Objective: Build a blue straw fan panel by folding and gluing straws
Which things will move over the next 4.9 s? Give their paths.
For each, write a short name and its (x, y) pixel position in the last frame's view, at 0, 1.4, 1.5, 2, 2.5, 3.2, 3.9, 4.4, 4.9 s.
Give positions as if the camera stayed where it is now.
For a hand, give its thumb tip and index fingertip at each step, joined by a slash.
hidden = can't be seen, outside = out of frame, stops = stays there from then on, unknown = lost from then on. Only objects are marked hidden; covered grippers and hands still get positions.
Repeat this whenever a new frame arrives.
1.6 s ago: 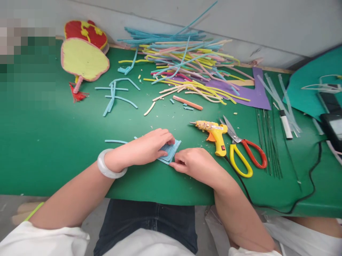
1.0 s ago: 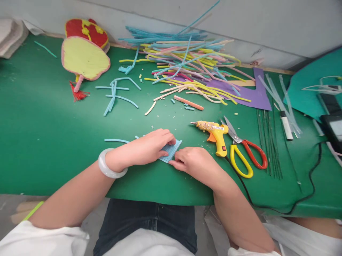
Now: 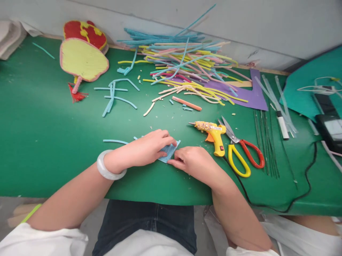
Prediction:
blue straw fan panel: (168, 151) (168, 151) (168, 151) (168, 151) (169, 152) (168, 149) (152, 146) stops
left hand: (166, 154)/(176, 148) (166, 154)/(176, 147) (165, 154)/(176, 147) (166, 154)/(176, 147) (165, 154)/(176, 147) (169, 147)/(176, 141) (144, 132)/(142, 134) (141, 147)/(133, 146) (140, 145)/(133, 145)
right hand: (169, 161)/(180, 165) (170, 161)/(180, 166) (170, 161)/(180, 165) (171, 161)/(183, 164) (171, 162)/(181, 166) (172, 160)/(168, 162) (159, 160)/(149, 155) stops

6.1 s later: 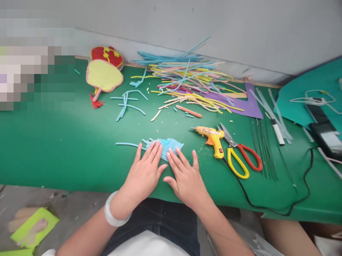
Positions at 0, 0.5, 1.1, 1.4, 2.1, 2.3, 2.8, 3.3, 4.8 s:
left hand: (165, 164)/(164, 147) (173, 166)/(175, 150) (174, 163)/(176, 151) (174, 161)/(177, 152) (173, 160)/(176, 152) (173, 161)/(177, 152) (172, 161)/(176, 151) (173, 160)/(176, 151) (172, 160)/(176, 154)
right hand: (163, 178)/(165, 155) (187, 164)/(185, 147) (182, 165)/(179, 163) (182, 165)/(179, 163) (182, 165)/(179, 163) (180, 164)/(180, 156) (189, 145)/(182, 139) (187, 145)/(177, 140) (182, 141)/(182, 141)

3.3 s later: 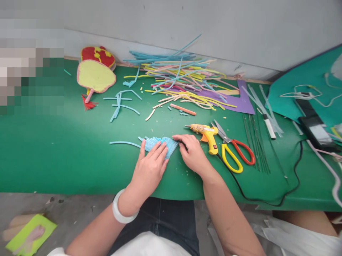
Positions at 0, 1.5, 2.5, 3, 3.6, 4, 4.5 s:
right hand: (181, 143)/(172, 139) (177, 139)/(177, 140) (181, 139)/(178, 140) (181, 139)/(179, 140) (178, 140)/(178, 140) (175, 139)/(177, 140) (175, 139)/(178, 140)

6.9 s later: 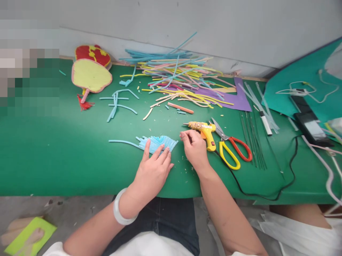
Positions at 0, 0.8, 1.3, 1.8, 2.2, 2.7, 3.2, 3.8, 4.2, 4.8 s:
left hand: (172, 163)/(172, 155) (172, 164)/(174, 155) (161, 158)/(167, 151) (165, 171)/(163, 153) (174, 177)/(169, 156) (176, 177)/(170, 155) (172, 171)/(169, 153) (139, 158)/(133, 145) (137, 153)/(136, 145) (154, 152)/(154, 147)
right hand: (182, 133)/(180, 138) (173, 140)/(166, 136) (175, 142)/(163, 138) (182, 138)/(172, 134) stops

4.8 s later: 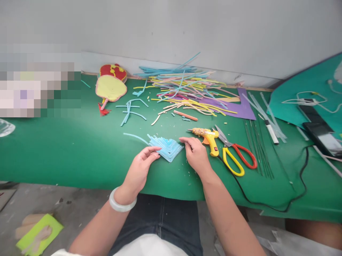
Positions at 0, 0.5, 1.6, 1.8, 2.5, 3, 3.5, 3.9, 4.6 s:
left hand: (160, 152)/(161, 149) (167, 157)/(169, 147) (166, 157)/(168, 147) (165, 157)/(166, 147) (164, 156)/(165, 147) (163, 156)/(163, 148) (161, 154)/(153, 154) (165, 149)/(162, 146) (162, 144)/(161, 143)
right hand: (186, 143)/(178, 140) (188, 142)/(179, 139) (185, 153)/(179, 148) (184, 151)/(182, 152) (177, 152)/(178, 141) (178, 148)/(180, 150) (174, 154)/(177, 149) (173, 153)/(175, 148) (180, 145)/(178, 140)

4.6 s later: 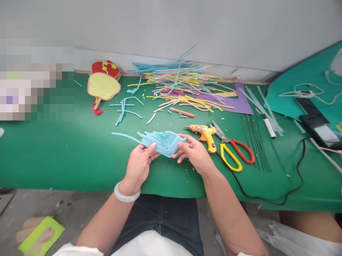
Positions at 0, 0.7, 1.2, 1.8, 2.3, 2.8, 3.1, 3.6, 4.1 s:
left hand: (158, 143)/(157, 142) (154, 140)/(154, 139) (152, 140)/(152, 139) (152, 140)/(152, 140) (157, 141)/(154, 140) (154, 153)/(146, 134) (174, 166)/(168, 145) (175, 167)/(169, 145) (179, 165)/(173, 143)
right hand: (176, 143)/(175, 138) (182, 136)/(176, 140) (176, 140)/(179, 148) (180, 137)/(186, 153) (179, 138)/(183, 141) (186, 134)/(188, 148) (185, 135)/(186, 147) (190, 134)/(186, 143) (184, 138)/(179, 138)

